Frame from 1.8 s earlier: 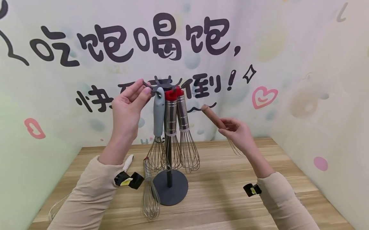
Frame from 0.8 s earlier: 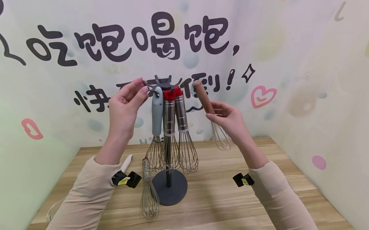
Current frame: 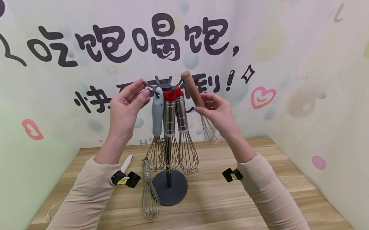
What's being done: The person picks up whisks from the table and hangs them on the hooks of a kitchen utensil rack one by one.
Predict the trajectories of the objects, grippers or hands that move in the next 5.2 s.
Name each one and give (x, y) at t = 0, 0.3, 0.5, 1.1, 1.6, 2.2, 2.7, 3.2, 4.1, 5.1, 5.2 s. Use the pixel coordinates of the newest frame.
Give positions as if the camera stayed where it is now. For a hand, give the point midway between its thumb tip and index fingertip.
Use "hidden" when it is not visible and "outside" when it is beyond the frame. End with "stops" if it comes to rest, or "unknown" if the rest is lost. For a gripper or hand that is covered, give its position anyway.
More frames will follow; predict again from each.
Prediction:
wooden-handled whisk: (199, 103) (198, 104) (197, 104) (191, 105) (189, 105) stops
left hand: (145, 87) (146, 87) (146, 87) (146, 87) (146, 87) (146, 87) (146, 88) (146, 89) (133, 105) (133, 146) (134, 151)
right hand: (196, 103) (195, 103) (194, 104) (189, 107) (188, 107) (187, 109) (188, 109) (189, 107) (193, 95) (188, 90) (187, 90)

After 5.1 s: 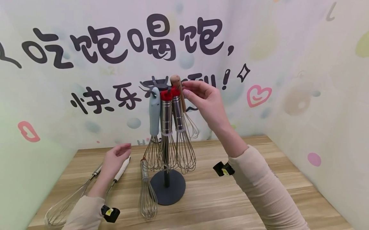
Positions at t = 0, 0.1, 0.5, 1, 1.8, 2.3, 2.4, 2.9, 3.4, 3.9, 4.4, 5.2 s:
steel whisk with red cap: (147, 187) (147, 187) (147, 187) (147, 187) (146, 187) (144, 187) (143, 187) (140, 186) (135, 183) (132, 176) (132, 173) (132, 168)
left hand: (130, 147) (132, 151) (137, 163) (143, 170) (147, 172) (145, 172) (145, 172) (141, 170) (135, 167) (130, 161) (130, 157) (130, 155)
right hand: (183, 89) (183, 89) (181, 89) (178, 88) stops

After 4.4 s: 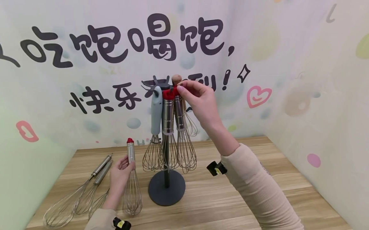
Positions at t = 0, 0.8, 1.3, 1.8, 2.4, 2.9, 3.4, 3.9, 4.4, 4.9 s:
steel whisk with red cap: (132, 173) (133, 169) (131, 165) (131, 160) (129, 150) (129, 142) (130, 138) (133, 133) (134, 129) (136, 128)
left hand: (130, 158) (130, 155) (129, 152) (128, 146) (128, 136) (129, 128) (130, 123) (133, 117) (135, 112) (136, 110)

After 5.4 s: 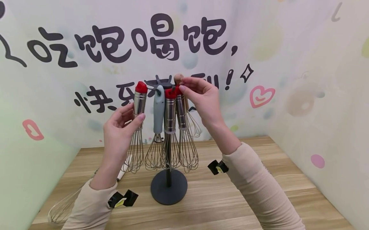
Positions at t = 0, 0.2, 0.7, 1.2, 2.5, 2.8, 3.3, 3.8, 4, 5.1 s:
steel whisk with red cap: (137, 127) (136, 126) (136, 128) (136, 127) (143, 129) (145, 130) stops
left hand: (139, 108) (138, 108) (138, 108) (139, 108) (145, 112) (146, 114) (145, 117) (142, 119) (138, 119) (126, 124)
right hand: (181, 85) (181, 85) (181, 86) (181, 88) (180, 89) (179, 89) (179, 89) (176, 89) stops

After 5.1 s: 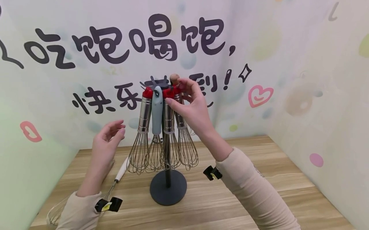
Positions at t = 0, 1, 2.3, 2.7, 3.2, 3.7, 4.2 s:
left hand: (125, 125) (116, 161) (121, 174) stops
right hand: (173, 91) (170, 90) (172, 87) (173, 87) (178, 84) (180, 84) (183, 82)

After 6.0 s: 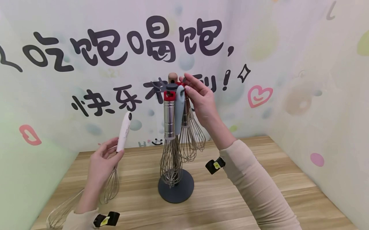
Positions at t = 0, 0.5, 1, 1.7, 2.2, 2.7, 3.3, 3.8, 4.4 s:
white-handled whisk: (119, 153) (123, 147) (130, 141) (135, 136) (137, 136) (136, 136) (138, 137) (141, 136) (142, 134)
left hand: (121, 143) (126, 138) (132, 132) (138, 129) (139, 128) (139, 128) (141, 129) (143, 129) (146, 127)

